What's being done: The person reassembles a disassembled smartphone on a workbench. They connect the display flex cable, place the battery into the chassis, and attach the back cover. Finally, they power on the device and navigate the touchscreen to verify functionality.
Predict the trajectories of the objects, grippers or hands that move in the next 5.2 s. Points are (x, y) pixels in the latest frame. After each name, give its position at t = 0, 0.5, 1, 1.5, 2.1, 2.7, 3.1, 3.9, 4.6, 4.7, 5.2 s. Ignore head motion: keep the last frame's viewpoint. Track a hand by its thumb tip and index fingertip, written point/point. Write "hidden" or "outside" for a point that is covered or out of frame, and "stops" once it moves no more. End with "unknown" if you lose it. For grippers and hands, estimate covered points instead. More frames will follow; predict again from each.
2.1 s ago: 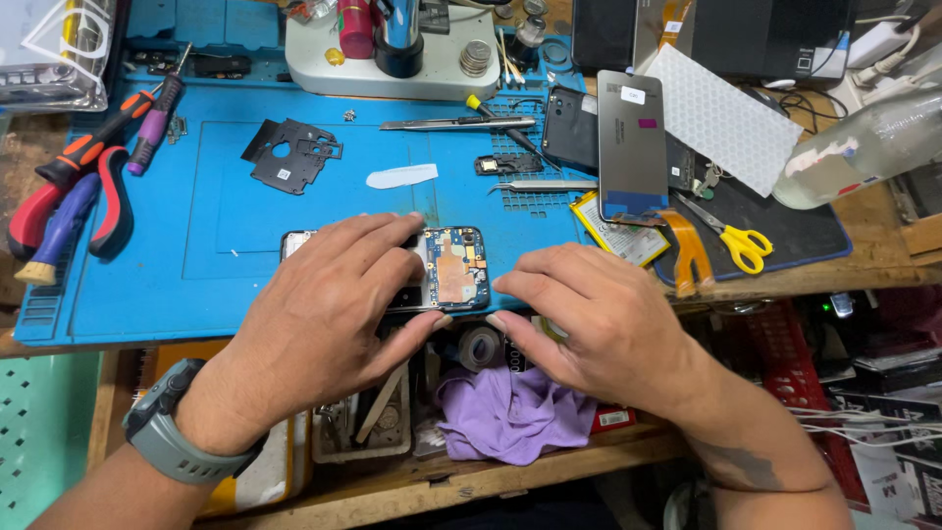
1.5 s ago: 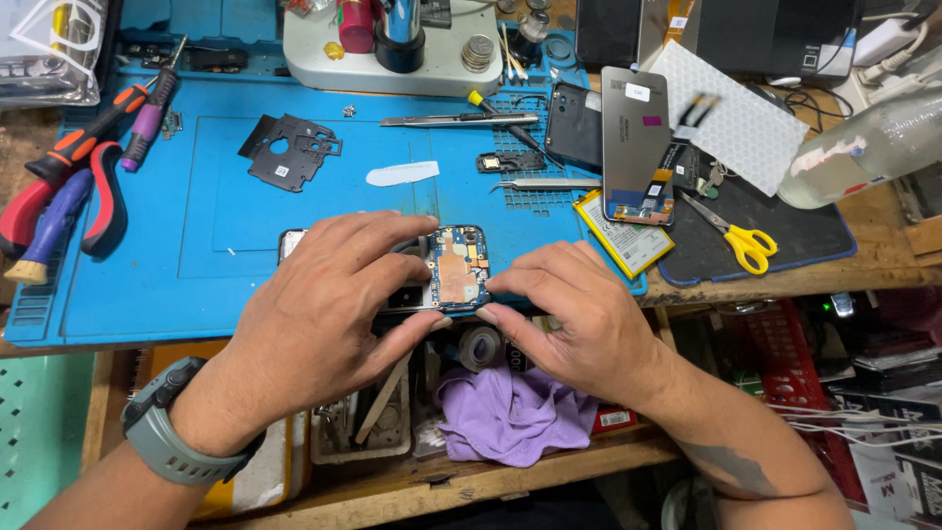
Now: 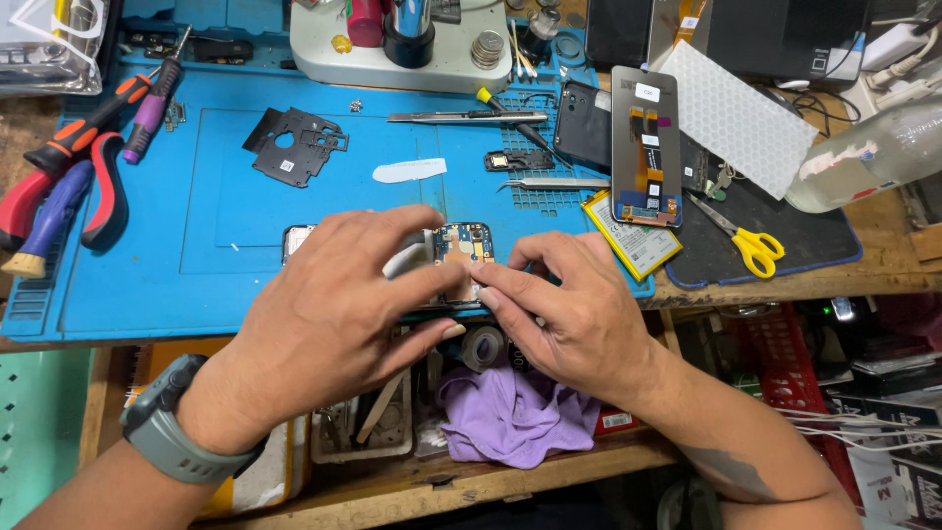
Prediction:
smartphone chassis with exposed circuit board: (403, 266) (405, 265) (404, 266) (392, 270) (397, 269) (378, 267) stops
phone display panel with orange flex cable: (645, 147) (645, 147) (645, 147) (645, 147) (645, 147) (651, 137) (584, 124) (619, 230) (603, 254) stops
left hand: (448, 333)/(455, 270) (435, 320)/(457, 267) (429, 335)/(454, 272) (373, 339)/(381, 220) (401, 337)/(407, 227) (416, 324)/(408, 222) (522, 243)/(523, 193) (481, 329)/(466, 228) (514, 394)/(557, 355) (518, 395)/(551, 360) (512, 396)/(546, 372)
right hand: (490, 299)/(479, 267) (492, 298)/(488, 248) (486, 313)/(488, 249) (486, 354)/(478, 293) (680, 162)/(711, 127) (679, 140)/(686, 93) (607, 172)/(603, 109) (655, 233)/(535, 164) (634, 262)/(525, 182) stops

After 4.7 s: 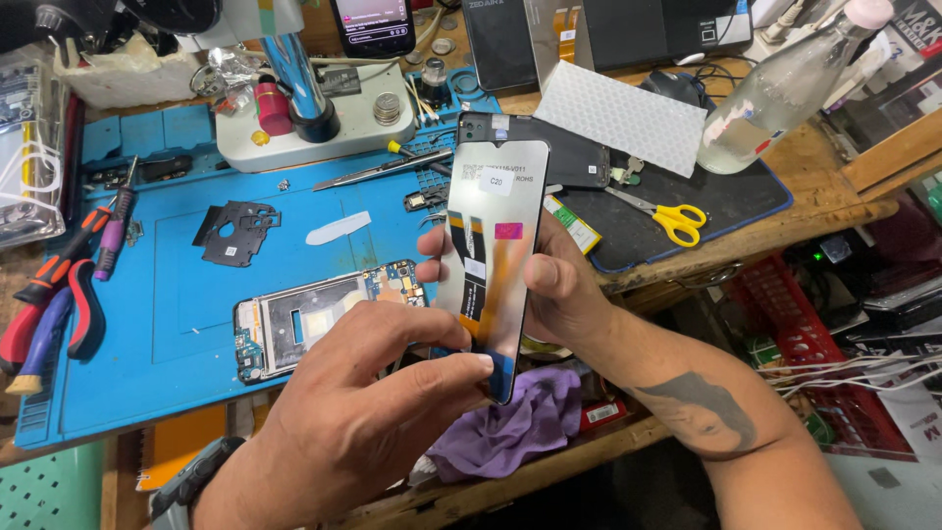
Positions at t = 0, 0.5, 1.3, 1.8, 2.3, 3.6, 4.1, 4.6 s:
smartphone chassis with exposed circuit board: (330, 317) (330, 317) (350, 316) (340, 304) (318, 241) (240, 263) (272, 267) (293, 262)
phone display panel with orange flex cable: (489, 265) (490, 263) (549, 215) (566, 198) (631, 149) (434, 232) (433, 227) (389, 237)
left hand: (472, 407)/(482, 369) (467, 409)/(484, 381) (370, 377)/(398, 304) (378, 361)/(379, 281) (336, 301)/(310, 225) (205, 307)/(191, 219) (246, 311)/(224, 229) (300, 309)/(251, 235)
right hand: (540, 263)/(454, 209) (545, 258)/(459, 207) (624, 198)/(511, 156) (643, 183)/(532, 137) (740, 132)/(602, 95) (449, 302)/(451, 171) (450, 301)/(463, 166) (410, 324)/(413, 184)

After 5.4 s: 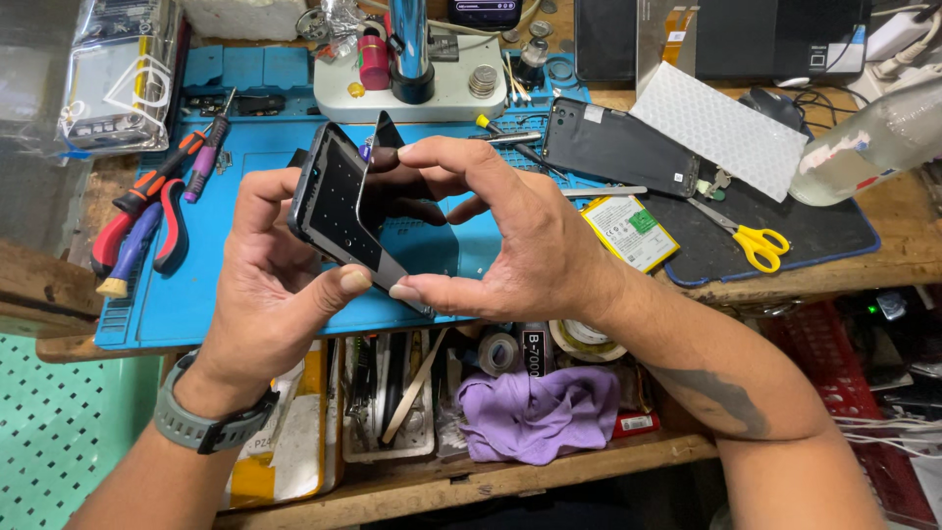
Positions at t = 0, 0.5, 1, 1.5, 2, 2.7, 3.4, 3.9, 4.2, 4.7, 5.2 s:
smartphone chassis with exposed circuit board: (344, 215) (347, 216) (364, 223) (367, 219) (368, 218) (374, 217) (367, 210) (360, 207) (355, 211) (345, 206) (330, 221)
phone display panel with orange flex cable: (397, 199) (393, 198) (447, 158) (450, 177) (450, 191) (446, 192) (412, 204) (381, 208) (374, 209) (354, 194) (329, 198)
left hand: (365, 272)/(322, 189) (367, 279)/(325, 198) (373, 281)/(329, 196) (375, 280)/(330, 187) (385, 277)/(339, 198) (391, 277)/(346, 201) (399, 277)/(351, 198) (401, 277)/(356, 189) (400, 284)/(350, 193) (388, 255)/(330, 181) (276, 198)/(283, 161)
right hand: (407, 298)/(414, 155) (402, 296)/(417, 154) (440, 246)/(463, 100) (423, 276)/(467, 101) (416, 289)/(469, 114) (420, 293)/(469, 123) (418, 295)/(435, 133) (409, 301)/(404, 174) (409, 304)/(393, 191) (404, 325)/(367, 196) (447, 250)/(401, 227)

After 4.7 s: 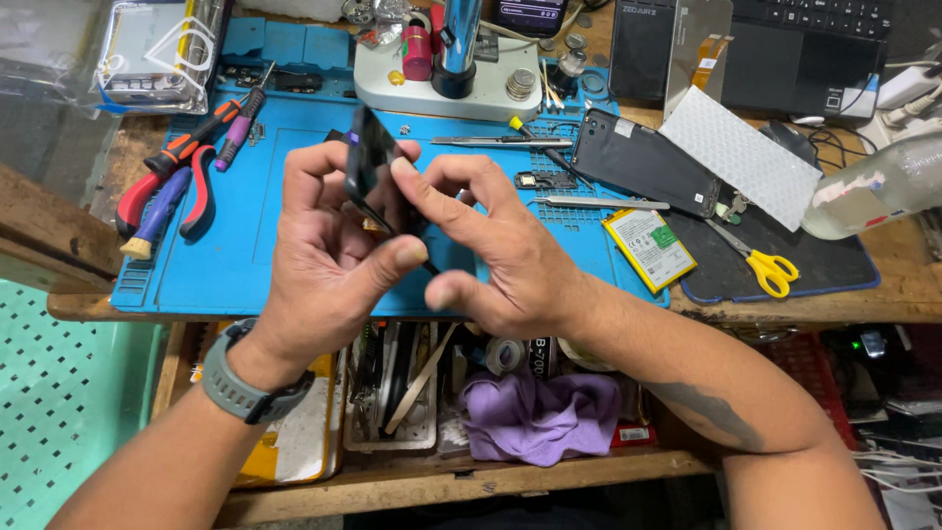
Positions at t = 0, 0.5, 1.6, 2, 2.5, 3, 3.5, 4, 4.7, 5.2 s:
smartphone chassis with exposed circuit board: (377, 191) (359, 204) (470, 255) (431, 222) (402, 206) (456, 267) (458, 270) (460, 272) (445, 272) (442, 277)
phone display panel with orange flex cable: (387, 180) (360, 182) hidden hidden hidden hidden hidden hidden hidden hidden
left hand: (413, 244)/(363, 164) (309, 175)/(315, 140) (486, 317)/(486, 204) (448, 284)/(439, 164) (410, 267)/(410, 145) (470, 324)/(480, 225) (474, 322)/(488, 223) (487, 314)/(488, 230) (489, 316)/(492, 238) (530, 365)/(536, 270)
right hand: (423, 315)/(400, 183) (469, 246)/(432, 218) (552, 249)/(509, 224) (598, 238)/(594, 180) (518, 331)/(518, 284) (567, 287)/(573, 258) (555, 274)/(534, 244) (569, 263)/(551, 231) (561, 291)/(530, 255) (564, 290)/(531, 258)

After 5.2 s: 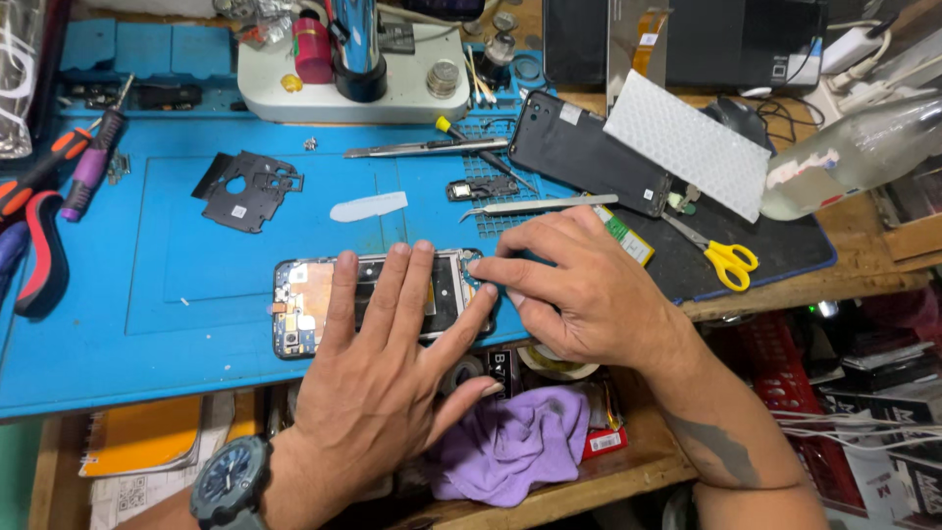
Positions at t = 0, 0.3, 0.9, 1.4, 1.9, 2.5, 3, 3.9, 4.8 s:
smartphone chassis with exposed circuit board: (384, 302) (384, 302) (385, 305) (386, 304) (386, 303) (387, 302) (395, 298) (405, 267) (397, 261)
left hand: (491, 385)/(485, 284) (488, 376)/(476, 281) (486, 380)/(481, 281) (488, 380)/(485, 279) (488, 383)/(482, 278) (485, 383)/(481, 285) (417, 337)/(425, 221) (357, 309)/(170, 179) (379, 221)/(406, 213)
right hand: (520, 298)/(479, 270) (514, 291)/(473, 254) (520, 288)/(474, 261) (525, 293)/(475, 262) (517, 312)/(473, 262) (518, 296)/(480, 265) (496, 290)/(474, 224) (493, 243)/(466, 247) (643, 253)/(626, 188)

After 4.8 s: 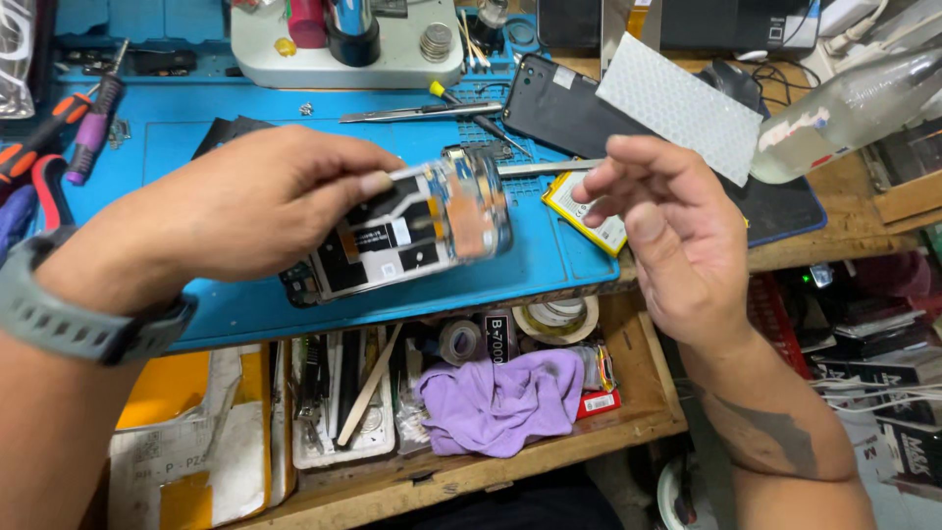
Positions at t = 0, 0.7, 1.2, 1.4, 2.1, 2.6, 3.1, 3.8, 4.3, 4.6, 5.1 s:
smartphone chassis with exposed circuit board: (395, 230) (398, 251) (400, 253) (400, 255) (392, 263) stops
left hand: (376, 189)/(403, 182) (407, 307)/(401, 209) (414, 308)/(395, 206) (414, 307)/(400, 200) (420, 304)/(401, 213) (412, 284)/(396, 244) (409, 285)/(416, 248) (408, 287)/(415, 258) (402, 291)/(417, 257) stops
right hand: (634, 213)/(619, 151) (495, 298)/(496, 218) (474, 299)/(471, 212) (467, 280)/(460, 197) (451, 267)/(426, 221) (455, 247)/(422, 208) (496, 255)/(459, 224) (477, 267)/(442, 237) (486, 265)/(445, 236) (486, 265)/(445, 236) (494, 264)/(449, 237)

